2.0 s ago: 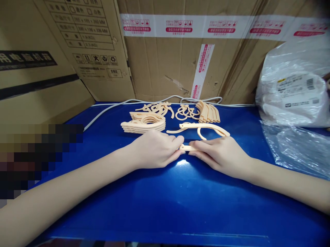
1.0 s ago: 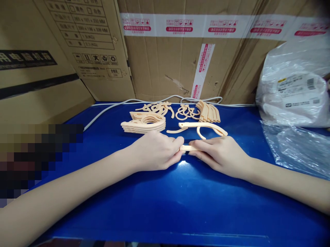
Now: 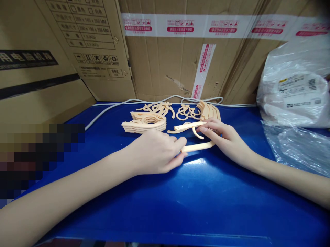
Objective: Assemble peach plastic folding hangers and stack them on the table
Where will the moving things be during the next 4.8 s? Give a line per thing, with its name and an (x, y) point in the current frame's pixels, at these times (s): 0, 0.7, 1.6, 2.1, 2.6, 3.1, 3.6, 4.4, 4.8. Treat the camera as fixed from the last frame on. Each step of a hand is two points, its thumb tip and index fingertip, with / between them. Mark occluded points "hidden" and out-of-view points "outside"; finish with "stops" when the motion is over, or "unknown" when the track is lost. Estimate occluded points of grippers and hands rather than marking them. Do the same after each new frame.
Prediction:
peach plastic folding hanger: (198, 137) (196, 140) (196, 136) (196, 137) (195, 137) (191, 144) (198, 148) (195, 163) (192, 162)
small peach plastic hook piece: (178, 131) (178, 131) (178, 131) (178, 131) (178, 131) (178, 131) (178, 131) (187, 131) (189, 119)
left hand: (184, 152)/(174, 152) (179, 153)/(184, 153) (179, 154)/(184, 150) (182, 156)/(183, 153) (184, 156)/(189, 152) (188, 157)/(194, 152) (186, 158)/(191, 156) (183, 156)/(190, 160) (191, 159)/(170, 155)
right hand: (201, 129)/(197, 136) (201, 129)/(196, 130) (201, 131)/(197, 130) (202, 132)/(197, 128) (204, 137)/(195, 135) (203, 143)/(192, 143) (199, 129)/(190, 125) (198, 132)/(194, 130) (200, 125)/(200, 133)

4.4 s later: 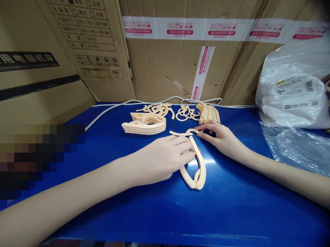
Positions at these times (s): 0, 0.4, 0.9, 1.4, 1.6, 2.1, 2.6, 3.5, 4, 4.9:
peach plastic folding hanger: (194, 163) (191, 163) (175, 153) (176, 149) (176, 149) (175, 151) (177, 145) (177, 143) stops
small peach plastic hook piece: (187, 132) (189, 120) (198, 117) (216, 143) (204, 139) (212, 146) (203, 126) (201, 137) (202, 139) (198, 143)
left hand: (182, 157)/(189, 161) (190, 160)/(169, 155) (172, 146)/(169, 146) (169, 139)/(167, 146) (168, 140)/(167, 145) (168, 138)/(169, 139) (190, 159)/(185, 156) (187, 147)/(185, 149) (188, 147)/(188, 147) (188, 149)/(193, 145)
right hand: (197, 133)/(193, 131) (199, 126)/(199, 134) (215, 113)/(212, 124) (211, 119)/(214, 127) (194, 141)/(195, 140) (199, 135)/(208, 148) (204, 127)/(200, 135) (194, 143)/(199, 141) (194, 144)/(196, 144) (194, 149)/(202, 149)

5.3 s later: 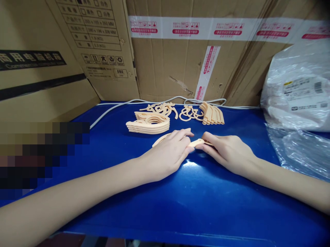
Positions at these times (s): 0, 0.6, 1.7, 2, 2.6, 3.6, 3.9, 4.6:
peach plastic folding hanger: (181, 141) (182, 141) (183, 143) (183, 144) (185, 146) (192, 161) (193, 160) (192, 156)
small peach plastic hook piece: (208, 143) (208, 141) hidden hidden hidden (230, 171) (230, 166) (199, 151)
left hand: (194, 148)/(196, 147) (193, 150)/(193, 148) (194, 152)/(198, 147) (194, 153)/(200, 148) (196, 156)/(197, 156) (191, 153)/(198, 151) (194, 148)/(199, 144) (191, 146)/(196, 144)
right hand: (198, 146)/(207, 150) (198, 145)/(206, 150) (201, 151)/(209, 148) (202, 152)/(210, 150) (201, 155)/(211, 152) (223, 201)/(222, 169) (220, 190)/(208, 159) (213, 170)/(204, 165)

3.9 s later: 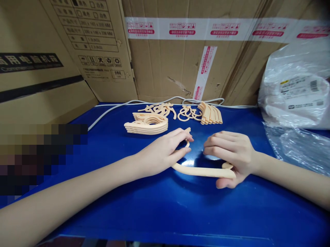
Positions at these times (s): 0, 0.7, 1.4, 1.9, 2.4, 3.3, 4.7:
peach plastic folding hanger: (191, 160) (190, 156) (186, 152) (187, 151) (187, 151) (187, 149) (198, 144)
small peach plastic hook piece: (227, 165) (196, 151) hidden hidden hidden hidden hidden
right hand: (217, 189)/(206, 159) (210, 170)/(201, 165) (202, 165)/(194, 167) (201, 161)/(193, 163) (201, 157)/(194, 156) (201, 154)/(194, 153) (205, 134)/(197, 133)

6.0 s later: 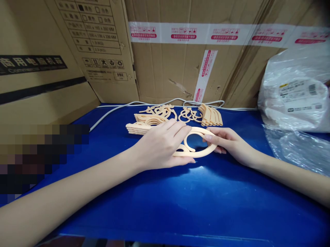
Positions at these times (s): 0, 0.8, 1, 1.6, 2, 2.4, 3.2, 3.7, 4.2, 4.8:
left hand: (196, 161)/(190, 133) (194, 166)/(192, 131) (193, 164)/(192, 131) (192, 163)/(192, 131) (191, 160)/(193, 129) (192, 161)/(193, 129) (192, 157)/(193, 127) (193, 163)/(195, 130) (193, 164)/(196, 131) (190, 153)/(197, 125)
right hand: (203, 136)/(211, 146) (202, 138)/(208, 147) (202, 138)/(207, 147) (202, 139)/(205, 147) (202, 138)/(208, 146) (202, 138)/(206, 147) (205, 137)/(205, 144) (203, 140)/(204, 146) (202, 141)/(202, 146) (216, 123)/(202, 142)

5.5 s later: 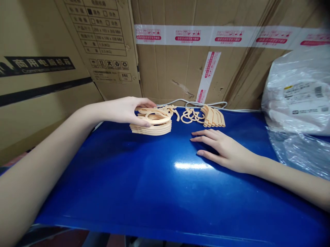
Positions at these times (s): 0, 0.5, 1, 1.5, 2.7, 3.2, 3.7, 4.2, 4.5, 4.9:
left hand: (152, 124)/(156, 107) (153, 127)/(156, 108) (154, 127)/(157, 109) (152, 128)/(157, 109) (141, 129)/(148, 108) (142, 110)/(145, 104) (142, 119)/(146, 113) (143, 118)/(143, 116) stops

